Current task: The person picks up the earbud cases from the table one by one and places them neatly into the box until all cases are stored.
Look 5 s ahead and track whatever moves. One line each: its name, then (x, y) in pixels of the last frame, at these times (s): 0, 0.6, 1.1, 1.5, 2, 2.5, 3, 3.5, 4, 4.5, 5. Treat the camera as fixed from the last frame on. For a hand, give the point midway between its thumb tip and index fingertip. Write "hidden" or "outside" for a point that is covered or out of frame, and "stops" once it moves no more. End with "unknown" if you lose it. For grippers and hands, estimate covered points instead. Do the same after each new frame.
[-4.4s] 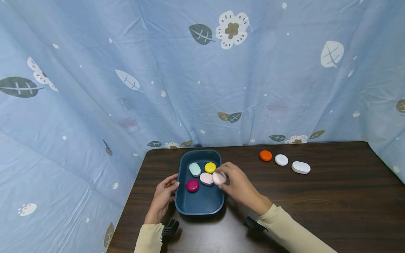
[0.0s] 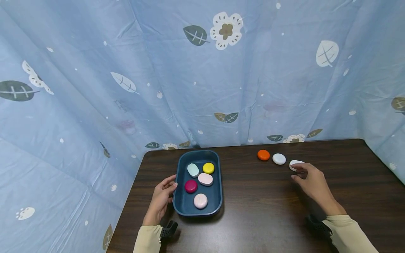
oblong white earbud case: (297, 165) (297, 165) (298, 166) (298, 166) (297, 166) (297, 167) (294, 167) (285, 167) (269, 170) (252, 173) (236, 173)
right hand: (294, 174) (303, 168) (304, 167) (301, 168) (300, 168) (299, 170) (297, 170) (287, 170) (270, 173) (252, 177) (236, 176)

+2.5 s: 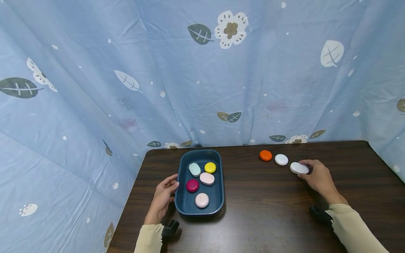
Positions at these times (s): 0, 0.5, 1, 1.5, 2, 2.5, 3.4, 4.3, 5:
oblong white earbud case: (299, 168) (296, 168) (288, 167) (272, 170) (254, 174) (238, 173) (217, 178) (207, 183) (206, 188)
right hand: (302, 171) (299, 171) (290, 170) (273, 174) (254, 177) (238, 176) (215, 182) (205, 186) (206, 187)

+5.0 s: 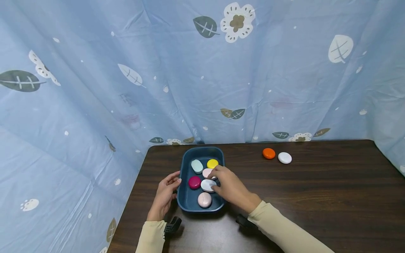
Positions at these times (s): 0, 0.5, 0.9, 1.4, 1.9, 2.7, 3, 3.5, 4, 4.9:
round white earbud case: (285, 157) (285, 157) (285, 157) (285, 157) (285, 158) (284, 159) (283, 160) (272, 158) (252, 162) (216, 176)
right hand: (208, 185) (247, 169) (278, 162) (287, 159) (284, 159) (283, 160) (282, 161) (272, 160) (251, 163) (213, 180)

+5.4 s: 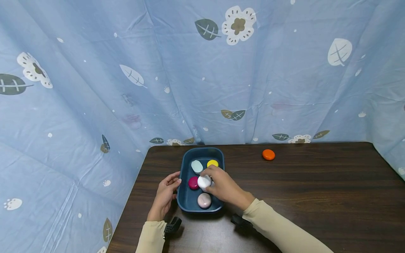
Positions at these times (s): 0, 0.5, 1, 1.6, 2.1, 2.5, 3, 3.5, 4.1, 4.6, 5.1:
round white earbud case: (204, 182) (197, 188) (192, 191) (191, 197) stops
orange earbud case: (268, 155) (268, 155) (268, 155) (268, 155) (268, 155) (268, 155) (268, 155) (268, 155) (269, 154) (268, 155) (257, 153)
right hand: (201, 185) (193, 192) (188, 194) (194, 189) (225, 172) (252, 164) (270, 160) (274, 158) (269, 155) (266, 156) (255, 155)

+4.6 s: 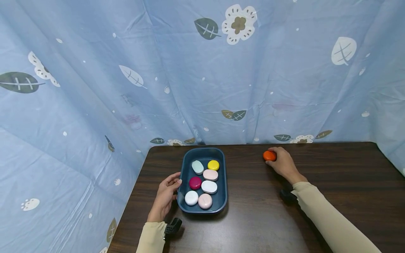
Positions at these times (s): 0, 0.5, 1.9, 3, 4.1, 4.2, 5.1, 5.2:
orange earbud case: (270, 156) (258, 154) (214, 158) (206, 158) stops
right hand: (268, 157) (256, 156) (211, 161) (203, 160) (203, 159) (205, 158) (239, 159) (243, 161)

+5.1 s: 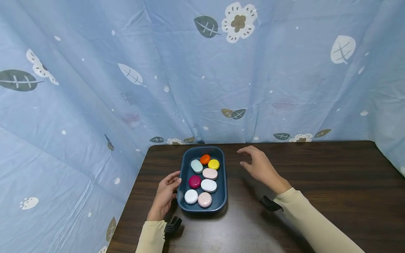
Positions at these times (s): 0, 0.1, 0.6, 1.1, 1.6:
right hand: (239, 158) (242, 160) (259, 169) (274, 176) (285, 182)

